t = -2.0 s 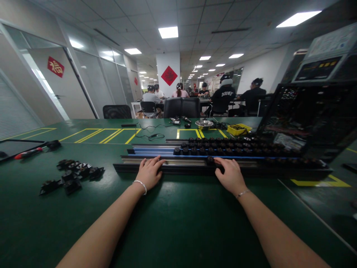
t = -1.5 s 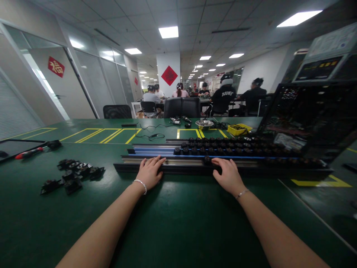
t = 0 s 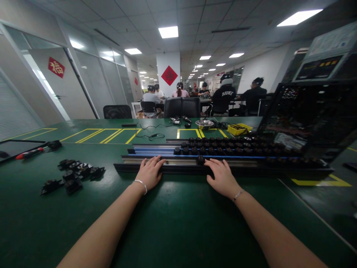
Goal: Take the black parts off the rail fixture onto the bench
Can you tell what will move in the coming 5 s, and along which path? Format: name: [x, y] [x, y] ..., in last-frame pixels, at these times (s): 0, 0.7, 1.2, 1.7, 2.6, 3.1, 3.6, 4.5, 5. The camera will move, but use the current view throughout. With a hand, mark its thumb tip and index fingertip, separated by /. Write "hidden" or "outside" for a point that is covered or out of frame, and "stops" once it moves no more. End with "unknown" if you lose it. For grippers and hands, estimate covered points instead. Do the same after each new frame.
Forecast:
small black plastic part: [201, 160] [198, 160] [195, 160] [191, 161] [191, 160] [187, 160] [185, 160] [183, 160] [180, 160]
left hand: [160, 172]/[165, 160] [160, 173]/[165, 161] [163, 174]/[165, 160] [189, 185]/[196, 165] [196, 178]/[197, 161] [191, 177]/[192, 162] [192, 176]/[191, 161] [190, 176]/[189, 162] [187, 175]/[186, 162]
right hand: [209, 175]/[203, 165] [207, 178]/[201, 165] [205, 179]/[198, 165] [203, 181]/[196, 165] [207, 176]/[202, 162] stops

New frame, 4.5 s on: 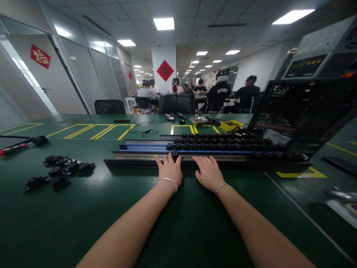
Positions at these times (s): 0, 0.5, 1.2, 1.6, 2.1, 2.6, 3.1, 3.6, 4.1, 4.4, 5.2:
small black plastic part: [175, 155] [172, 155] [171, 155] [169, 155] [168, 154] [165, 155] [163, 155] [160, 154] [158, 154] [155, 154] [151, 154]
left hand: [180, 171]/[180, 157] [178, 169]/[177, 157] [177, 169]/[176, 154] [176, 169]/[175, 154] [174, 169]/[174, 154] [172, 168]/[171, 154] [171, 168]/[169, 154] [170, 169]/[165, 154] [168, 168]/[163, 154] [166, 168]/[160, 153] [161, 163]/[157, 154]

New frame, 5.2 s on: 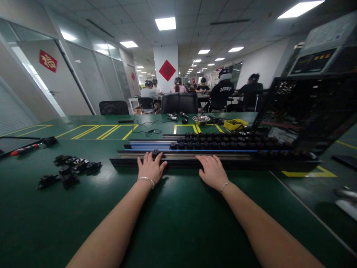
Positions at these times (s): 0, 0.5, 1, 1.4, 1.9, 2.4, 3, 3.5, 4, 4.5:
small black plastic part: [156, 153] [151, 153] [147, 153] [144, 153] [141, 153] [137, 153] [133, 153] [130, 153] [126, 152] [122, 153]
left hand: [165, 162]/[161, 153] [158, 157]/[159, 154] [154, 155]/[155, 156] [149, 155]/[151, 154] [146, 154]/[149, 155] [142, 153]/[145, 154] [139, 153]/[141, 155] [135, 152]/[136, 154] [133, 153]/[134, 154] [128, 154]/[129, 153]

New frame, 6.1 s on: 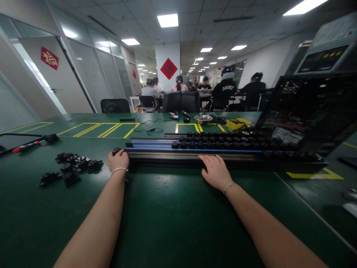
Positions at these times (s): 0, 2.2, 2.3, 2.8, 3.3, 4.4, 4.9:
small black plastic part: [117, 152] [58, 186] stops
small black plastic part: [264, 157] [261, 156] [261, 156] [259, 156] [259, 156] stops
left hand: [124, 152]/[123, 150] [161, 154]/[160, 145] [174, 163]/[174, 151] [175, 168]/[178, 155] stops
right hand: [204, 168]/[198, 157] [248, 158]/[267, 150] [249, 158]/[269, 152] [248, 158]/[270, 154] [249, 158]/[264, 154] [250, 158]/[260, 153] unknown

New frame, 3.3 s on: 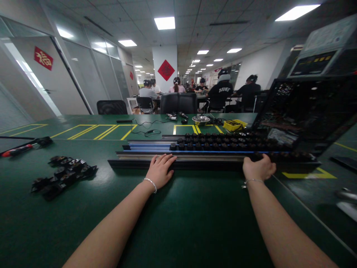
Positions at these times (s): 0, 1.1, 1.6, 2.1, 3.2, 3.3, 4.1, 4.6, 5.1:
small black plastic part: [255, 157] [253, 157] [253, 157] [253, 157] [247, 156] [246, 156] [241, 156] [238, 156] [237, 156]

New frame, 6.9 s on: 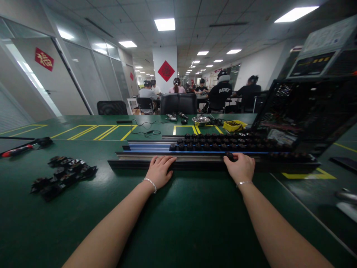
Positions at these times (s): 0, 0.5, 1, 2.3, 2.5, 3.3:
small black plastic part: [230, 156] [229, 156] [227, 156] [223, 156] [222, 156] [219, 156]
right hand: [226, 157]/[231, 157] [225, 156]/[230, 158] [223, 157]/[228, 158] [220, 157]/[224, 158] [220, 157]/[224, 158] [218, 157]/[220, 157]

